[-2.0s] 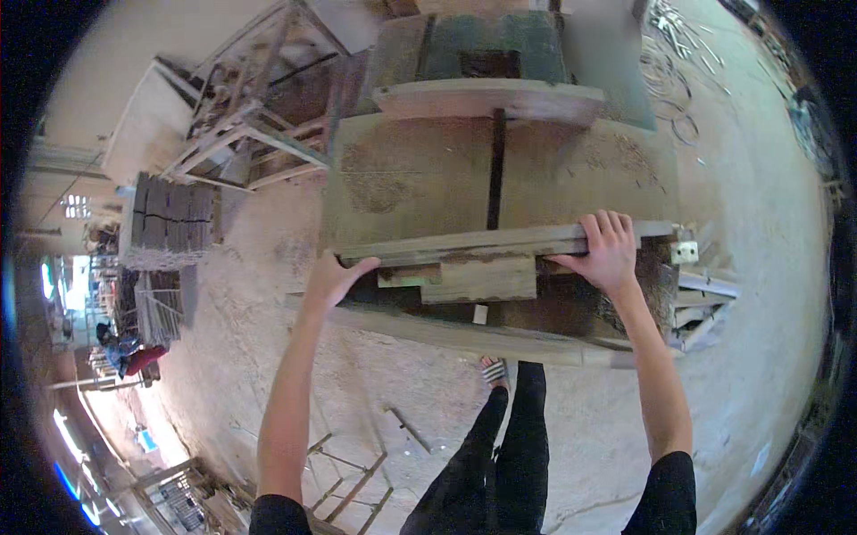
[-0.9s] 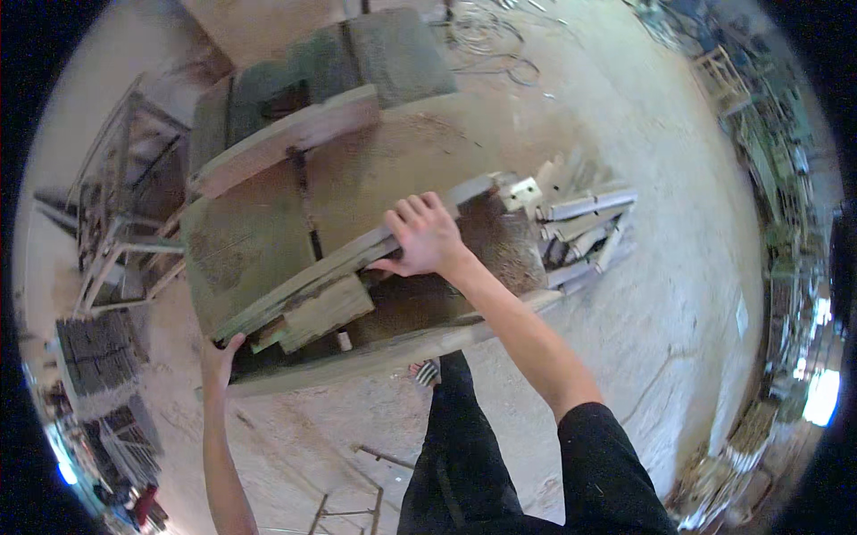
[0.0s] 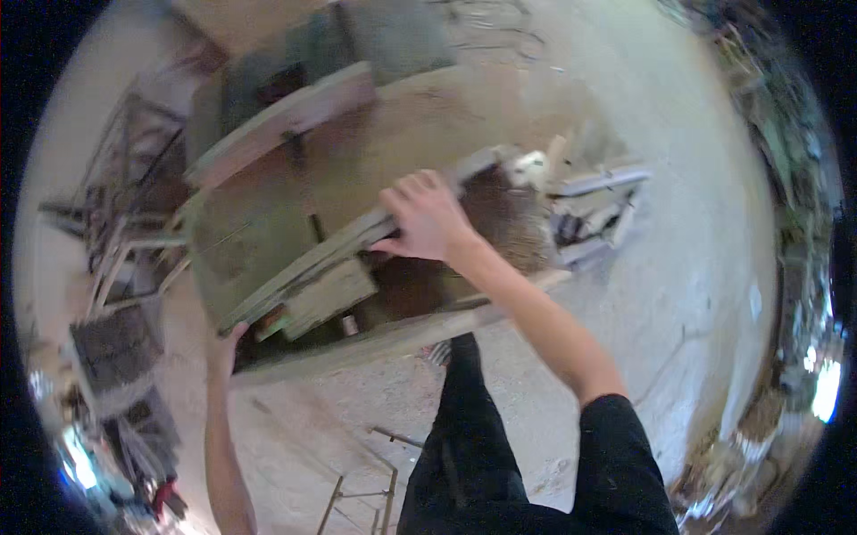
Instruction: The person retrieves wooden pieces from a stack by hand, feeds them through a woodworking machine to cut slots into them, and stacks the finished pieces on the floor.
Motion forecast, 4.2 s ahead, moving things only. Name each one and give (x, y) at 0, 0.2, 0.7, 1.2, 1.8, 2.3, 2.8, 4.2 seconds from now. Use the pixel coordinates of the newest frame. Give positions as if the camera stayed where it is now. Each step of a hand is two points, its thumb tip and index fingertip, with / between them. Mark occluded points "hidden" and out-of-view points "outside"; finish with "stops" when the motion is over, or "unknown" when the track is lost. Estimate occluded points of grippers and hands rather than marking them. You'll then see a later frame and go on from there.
long wooden slat: (354, 230) (357, 239) (341, 250) (344, 247) (335, 252) (348, 242) (365, 228) (361, 231)
wooden sliding saw sled: (341, 207) (341, 216) (325, 226) (329, 223) (322, 226) (331, 219) (356, 204) (350, 208)
left hand: (245, 322)/(231, 314) (261, 319)/(244, 314) (263, 318)/(245, 316) (250, 317)/(241, 320) (252, 316)/(244, 319) (254, 327)/(236, 317) (253, 322)/(228, 314) (254, 317)/(234, 311)
right hand: (387, 242)/(398, 192) (420, 234)/(419, 189) (418, 239)/(423, 198) (411, 246)/(421, 205) (398, 236)/(402, 190) (383, 243)/(402, 201) (386, 241)/(407, 201) (389, 240)/(408, 201)

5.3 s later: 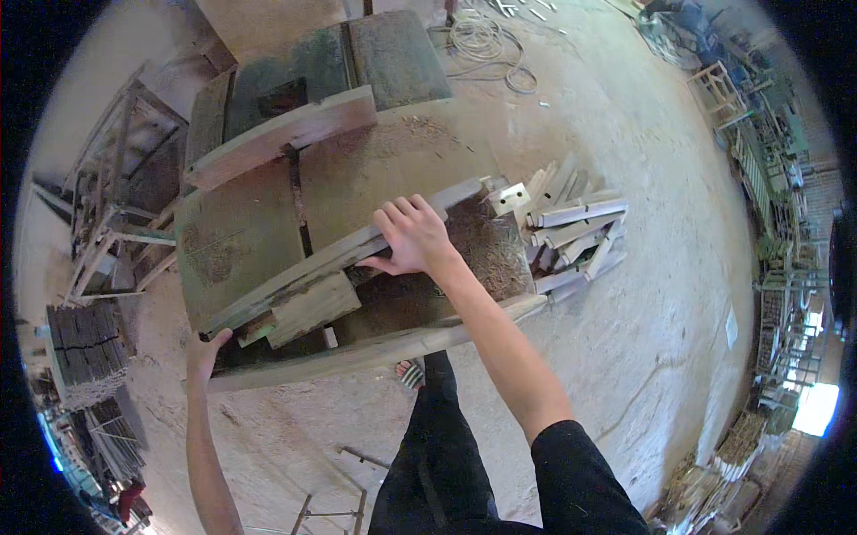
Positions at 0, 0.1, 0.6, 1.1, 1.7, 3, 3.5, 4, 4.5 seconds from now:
long wooden slat: (337, 249) (330, 250) (331, 248) (334, 248) (332, 254) (317, 266) (335, 255) (332, 256) (322, 265)
wooden sliding saw sled: (328, 225) (321, 226) (324, 225) (327, 223) (320, 232) (305, 243) (324, 230) (323, 230) (308, 241)
left hand: (228, 334)/(213, 325) (221, 337)/(204, 328) (215, 332)/(191, 323) (221, 334)/(202, 325) (229, 335)/(210, 330) (235, 335)/(213, 329) (230, 336)/(209, 326) (230, 336)/(205, 324) (238, 333)/(212, 325)
right hand: (364, 260)/(387, 224) (357, 261)/(379, 224) (357, 262)/(380, 222) (361, 261)/(383, 222) (385, 274)/(392, 235) (371, 277)/(377, 236) (360, 267)/(380, 225) (358, 264)/(378, 226) (366, 264)/(382, 223)

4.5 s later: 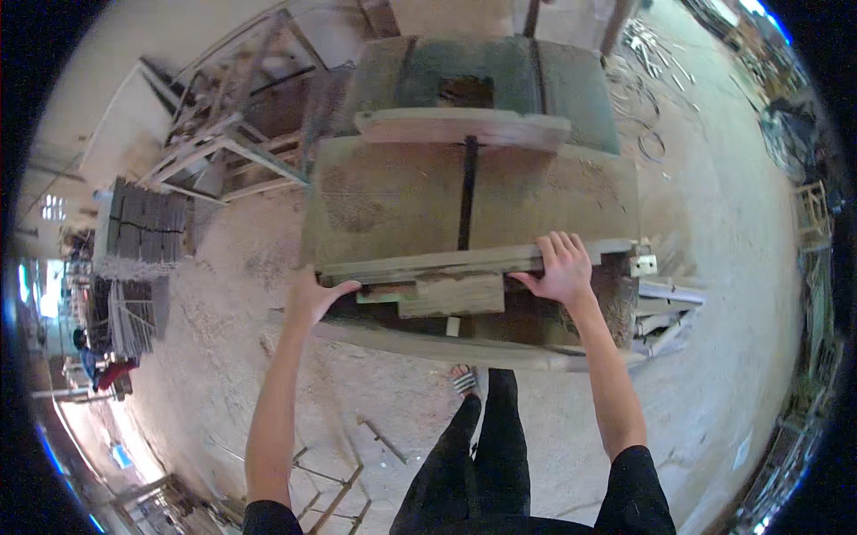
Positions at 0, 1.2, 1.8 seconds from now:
long wooden slat: (471, 258) (498, 222) (497, 200)
wooden sliding saw sled: (467, 231) (480, 198) (481, 176)
left hand: (355, 286)/(324, 267) (391, 253)/(362, 232) (390, 236)/(361, 210)
right hand: (514, 273)/(542, 245) (515, 236)/(547, 209) (513, 216)/(544, 193)

